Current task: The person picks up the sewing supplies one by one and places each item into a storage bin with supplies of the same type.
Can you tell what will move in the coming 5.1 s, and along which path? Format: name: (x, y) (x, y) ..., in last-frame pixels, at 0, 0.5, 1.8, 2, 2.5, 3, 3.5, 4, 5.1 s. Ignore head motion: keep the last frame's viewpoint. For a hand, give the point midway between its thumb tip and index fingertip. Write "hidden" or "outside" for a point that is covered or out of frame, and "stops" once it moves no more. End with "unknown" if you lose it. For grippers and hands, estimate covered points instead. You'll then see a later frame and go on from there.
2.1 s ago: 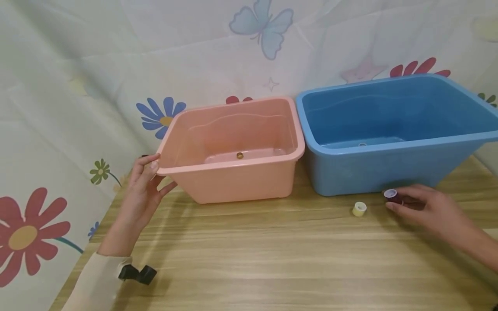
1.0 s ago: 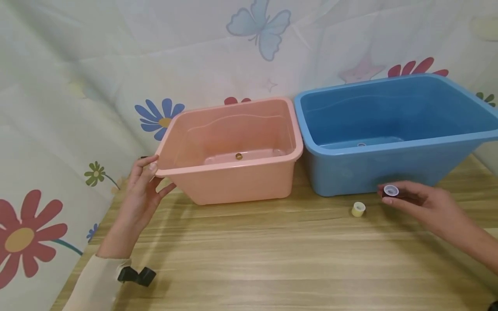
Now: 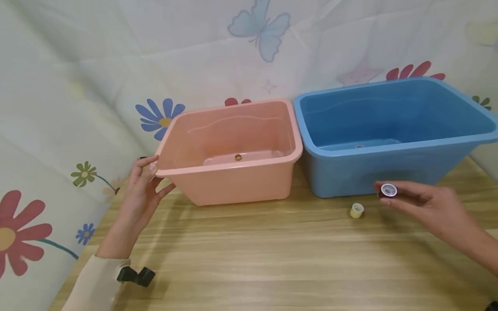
dark purple thread spool: (387, 192) (389, 186) (402, 153) (398, 153) (397, 144) (402, 133) (407, 123) (405, 117) (389, 90)
right hand: (373, 192) (374, 187) (382, 158) (380, 156) (379, 148) (382, 137) (386, 126) (386, 122) (376, 101)

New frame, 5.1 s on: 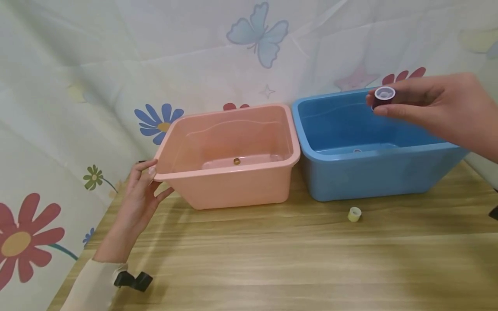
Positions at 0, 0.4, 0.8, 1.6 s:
dark purple thread spool: (384, 97) (386, 87) (380, 86) (374, 72)
right hand: (371, 108) (373, 98) (368, 96) (363, 82)

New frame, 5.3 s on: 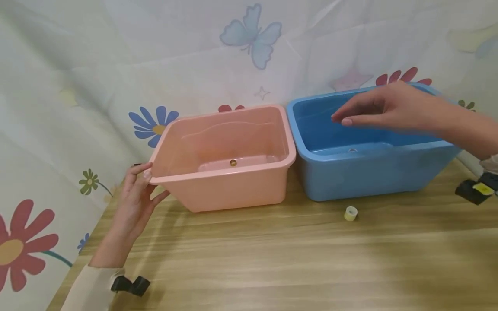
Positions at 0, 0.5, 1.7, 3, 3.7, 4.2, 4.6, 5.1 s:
pale yellow thread spool: (350, 213) (350, 213) (350, 213) (350, 211) (348, 209) (352, 203) (363, 191) (376, 177)
right hand: (333, 124) (344, 183) (345, 207) (338, 211) (338, 209) (341, 202) (351, 193) (364, 178)

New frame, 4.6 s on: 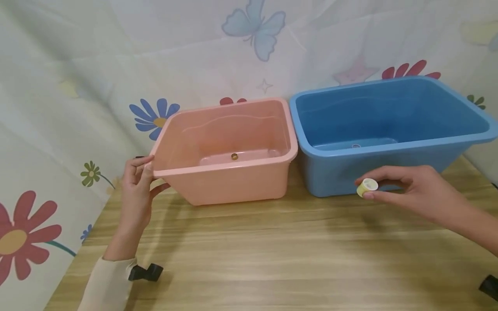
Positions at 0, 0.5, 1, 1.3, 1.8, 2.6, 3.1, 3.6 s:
pale yellow thread spool: (367, 187) (382, 174) (394, 148) (391, 133) (387, 122) (371, 102) (369, 90) (370, 80)
right hand: (354, 189) (369, 174) (380, 150) (377, 137) (374, 128) (362, 107) (359, 96) (360, 89)

